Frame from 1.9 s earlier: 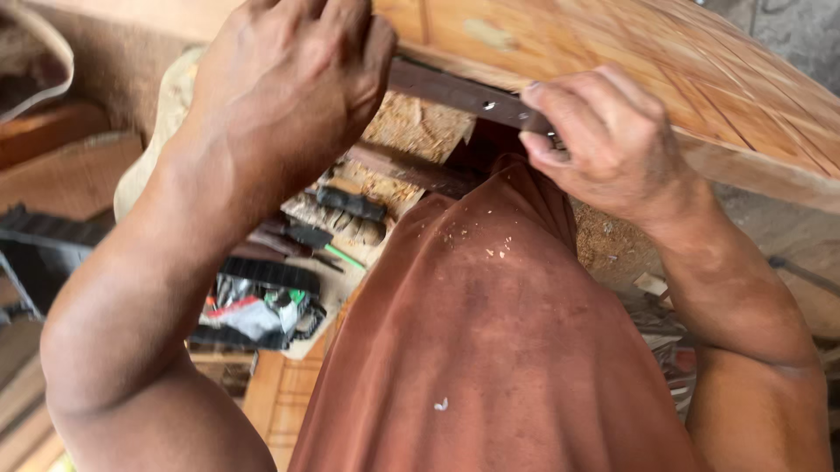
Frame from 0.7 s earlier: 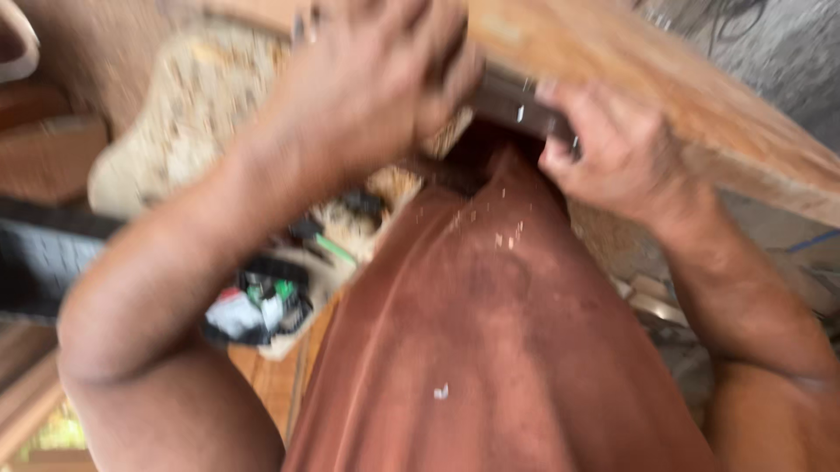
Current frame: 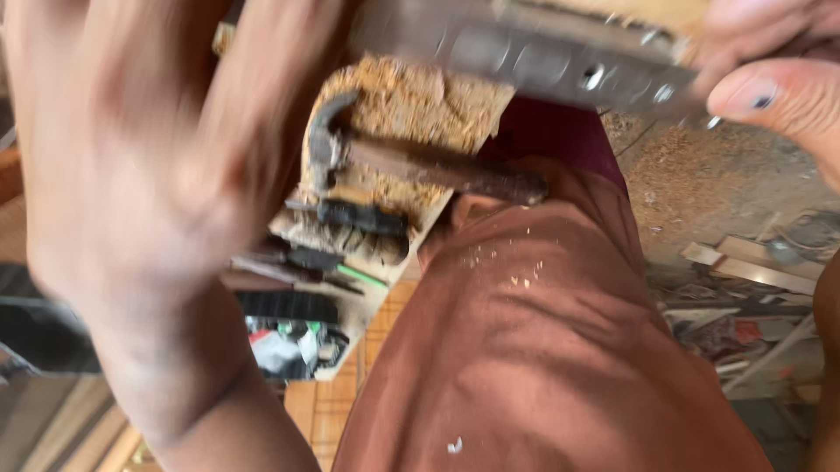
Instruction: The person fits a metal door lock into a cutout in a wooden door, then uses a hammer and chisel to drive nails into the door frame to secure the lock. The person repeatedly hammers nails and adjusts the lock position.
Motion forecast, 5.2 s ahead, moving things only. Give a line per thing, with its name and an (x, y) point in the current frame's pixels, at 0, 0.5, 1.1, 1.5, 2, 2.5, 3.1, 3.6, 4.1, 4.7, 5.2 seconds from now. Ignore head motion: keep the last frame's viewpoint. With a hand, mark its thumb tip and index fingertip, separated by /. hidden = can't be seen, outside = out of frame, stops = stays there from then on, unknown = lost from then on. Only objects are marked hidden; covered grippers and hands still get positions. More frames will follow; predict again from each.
metal mortise door lock: (525, 52) (538, 74) (576, 88) (567, 101) (605, 94) (575, 98) (573, 128) (574, 84) (588, 59) (573, 47) (597, 49)
left hand: (251, 121)/(259, 99) (353, 38)/outside (425, 43)/outside (436, 65)/outside (459, 84)/outside (446, 81)/outside (451, 113)/(516, 11) (528, 25)/outside (459, 42)/outside (466, 2)/outside (453, 75)/outside
right hand: (711, 106)/(719, 69) (697, 154)/(685, 114) (702, 166)/(697, 142) (698, 165)/(691, 142) (725, 140)/(721, 123) (685, 144)/(670, 125) (679, 158)/(668, 137) (702, 141)/(693, 106) (707, 138)/(705, 99) (713, 149)/(714, 125) (725, 130)/(729, 116)

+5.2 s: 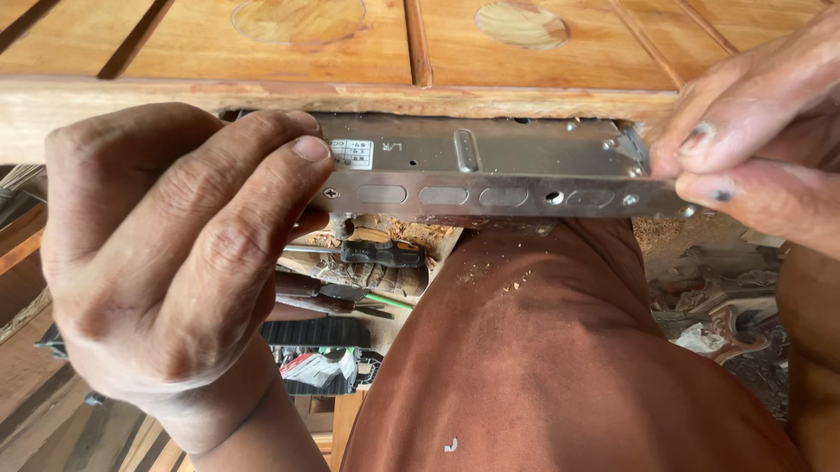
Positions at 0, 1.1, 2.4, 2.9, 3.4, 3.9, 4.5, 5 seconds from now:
metal mortise door lock: (462, 168) (330, 316) (306, 289) (294, 340) (314, 311) (312, 345) stops
claw hammer with dark wooden handle: (344, 226) (344, 226) (344, 226) (344, 226) (297, 236) (346, 273) (314, 455) (454, 427)
wide chisel with frayed handle end: (315, 287) (315, 287) (315, 287) (315, 287) (315, 287) (280, 336) (241, 390) (311, 226)
left hand: (332, 209)/(309, 154) (250, 332)/(231, 321) (330, 327)/(329, 317) (342, 344)/(336, 334) (333, 286)/(332, 277) (295, 187)/(285, 200) (266, 356)/(244, 369) (337, 283)/(315, 294)
right hand: (690, 174)/(696, 155) (656, 54)/outside (568, 65)/(558, 3) (521, 107)/(484, 72) (398, 171)/(319, 127) (510, 207)/(491, 140) (549, 163)/(503, 15) (652, 152)/(651, 71)

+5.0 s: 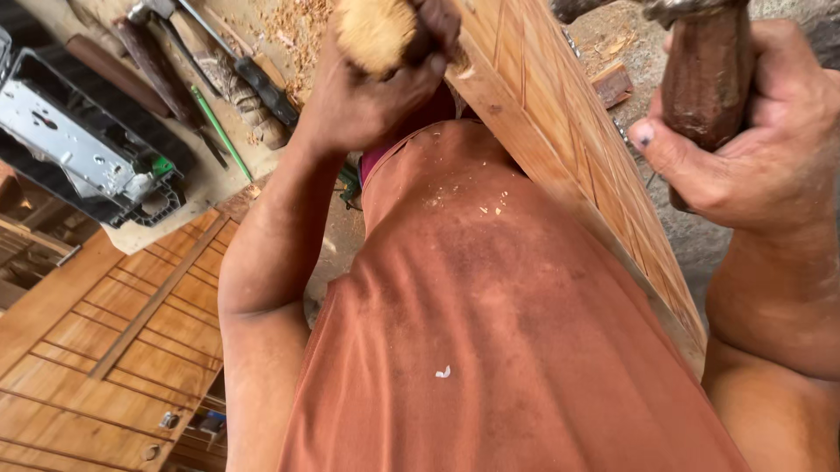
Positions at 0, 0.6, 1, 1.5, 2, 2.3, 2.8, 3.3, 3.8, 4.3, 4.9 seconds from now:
claw hammer with dark wooden handle: (706, 72) (690, 89) (561, 101) (488, 129) (633, 107) (541, 109) (506, 115) (577, 113) (662, 99) (562, 115) (570, 99)
wide chisel with frayed handle end: (381, 37) (426, 37) (397, 43) (400, 73) (409, 41) (405, 41) (396, 53) (393, 40) (416, 34) (429, 45) (398, 18)
left hand: (453, 64)/(439, 49) (457, 55)/(464, 41) (446, 58)/(446, 35) (436, 86)/(440, 49) (448, 68)/(445, 43) (449, 67)/(445, 26) (440, 68)/(441, 25) (438, 52)/(430, 21) (449, 52)/(443, 32) (460, 53)/(462, 14) (450, 54)/(448, 19)
right hand: (656, 133)/(704, 86) (632, 159)/(679, 94) (529, 123)/(551, 40) (534, 155)/(506, 59) (602, 157)/(626, 100) (558, 160)/(573, 67) (534, 154)/(515, 43) (582, 169)/(619, 83) (646, 153)/(686, 88) (541, 149)/(560, 53) (563, 158)/(567, 75)

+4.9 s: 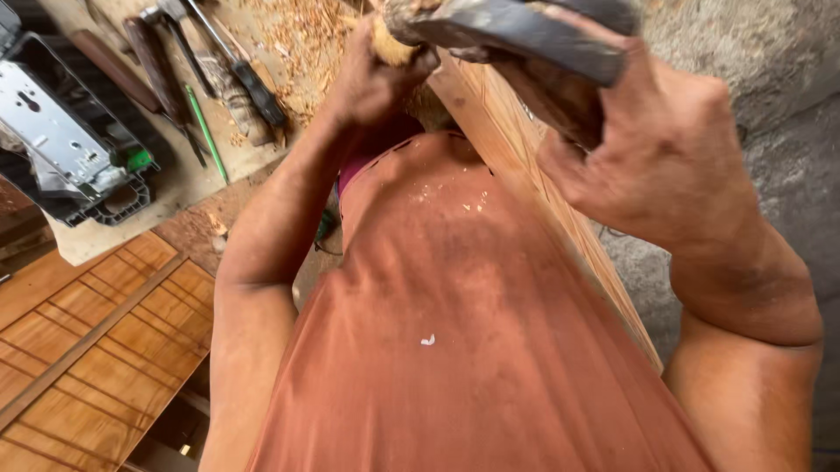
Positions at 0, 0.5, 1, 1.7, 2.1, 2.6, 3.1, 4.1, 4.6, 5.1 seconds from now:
claw hammer with dark wooden handle: (551, 81) (592, 107) (511, 105) (556, 108) (495, 116) (473, 110) (482, 72) (658, 123) (651, 126) (614, 127)
wide chisel with frayed handle end: (394, 39) (407, 42) (407, 62) (382, 60) (383, 82) (388, 54) (384, 27) (144, 153) (172, 119) (172, 119)
left hand: (432, 78)/(431, 50) (442, 75)/(437, 62) (453, 96)/(450, 62) (427, 85)/(421, 75) (437, 115)/(430, 85) (430, 97)/(426, 62) (429, 80)/(423, 32) (212, 101)/(188, 104) unknown
right hand: (549, 129)/(560, 44) (587, 156)/(605, 84) (554, 147)/(565, 62) (569, 154)/(581, 73) (524, 146)/(507, 76) (516, 133)/(501, 54) (515, 126)/(517, 47) (631, 158)/(659, 102) (619, 157)/(650, 97) (580, 170)/(604, 119)

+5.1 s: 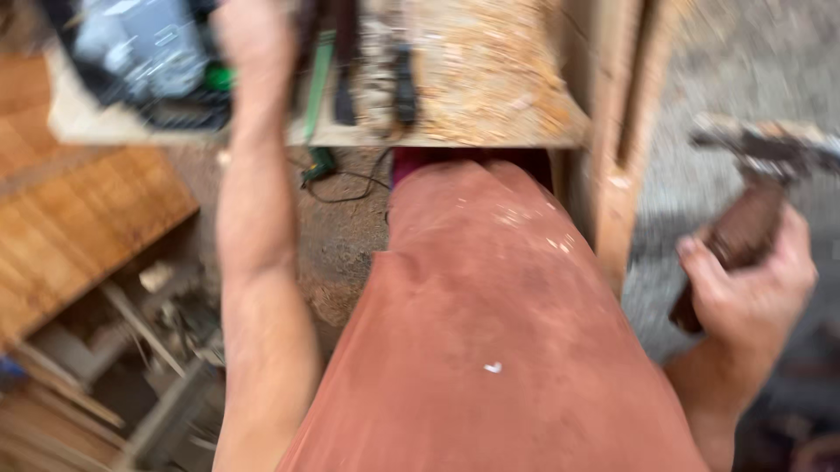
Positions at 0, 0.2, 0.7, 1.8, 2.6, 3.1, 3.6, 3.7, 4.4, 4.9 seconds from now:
claw hammer with dark wooden handle: (748, 223) (741, 215) (827, 224) (748, 241) (778, 247) (838, 236) outside outside (776, 256) (757, 252)
narrow chisel with smooth brown handle: hidden outside (813, 134) (623, 194) (646, 183) (716, 121) (701, 130) (719, 130) (638, 180) (617, 149)
left hand: outside (172, 4)/outside (678, 119)/(636, 111) (604, 163)/(607, 149) (584, 183)/(597, 173) (615, 140)/(623, 122) (613, 159)/(619, 154) (624, 157)/(632, 150) (578, 177)/(609, 164) (578, 146)/(590, 133)
right hand: (691, 248)/(740, 211) (694, 229)/(750, 192) (753, 251)/(825, 210) (737, 274)/(815, 214) (724, 272)/(816, 225) (766, 279)/outside (790, 289)/outside (790, 298)/(823, 288) (728, 279)/(807, 224) (709, 258)/(792, 200)

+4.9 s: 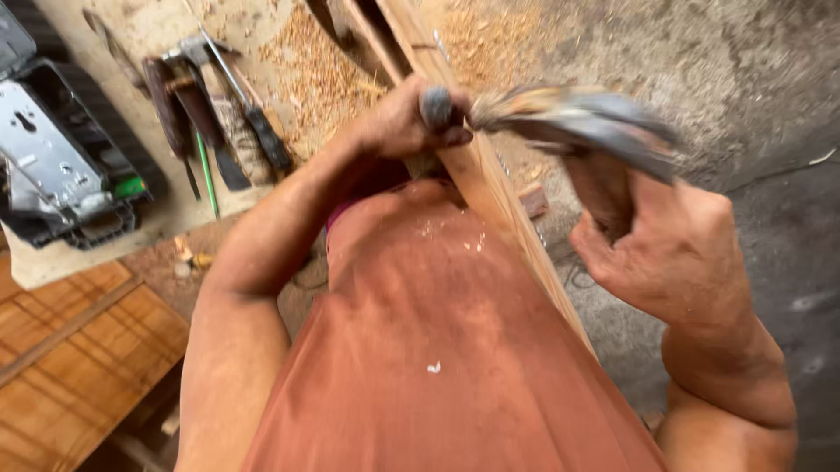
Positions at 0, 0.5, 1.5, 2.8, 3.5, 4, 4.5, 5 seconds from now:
claw hammer with dark wooden handle: (597, 170) (638, 167) (754, 170) (642, 182) (641, 257) (565, 265) (558, 267) (553, 265)
narrow chisel with smooth brown handle: (438, 109) (434, 75) (478, 102) (378, 19) outside outside outside (572, 98)
left hand: (469, 130)/(477, 116) (474, 119)/(472, 88) (502, 140)/(501, 109) (429, 37)/(420, 34) outside (387, 0)/outside (556, 65)/outside (592, 130)/(605, 82)
right hand: (570, 189)/(598, 114) (618, 210)/(667, 142) (655, 211)/(669, 225) (601, 216)/(652, 174) (601, 266)/(635, 247) (537, 271)/(564, 270) (534, 280)/(552, 277) (529, 277)/(548, 279)

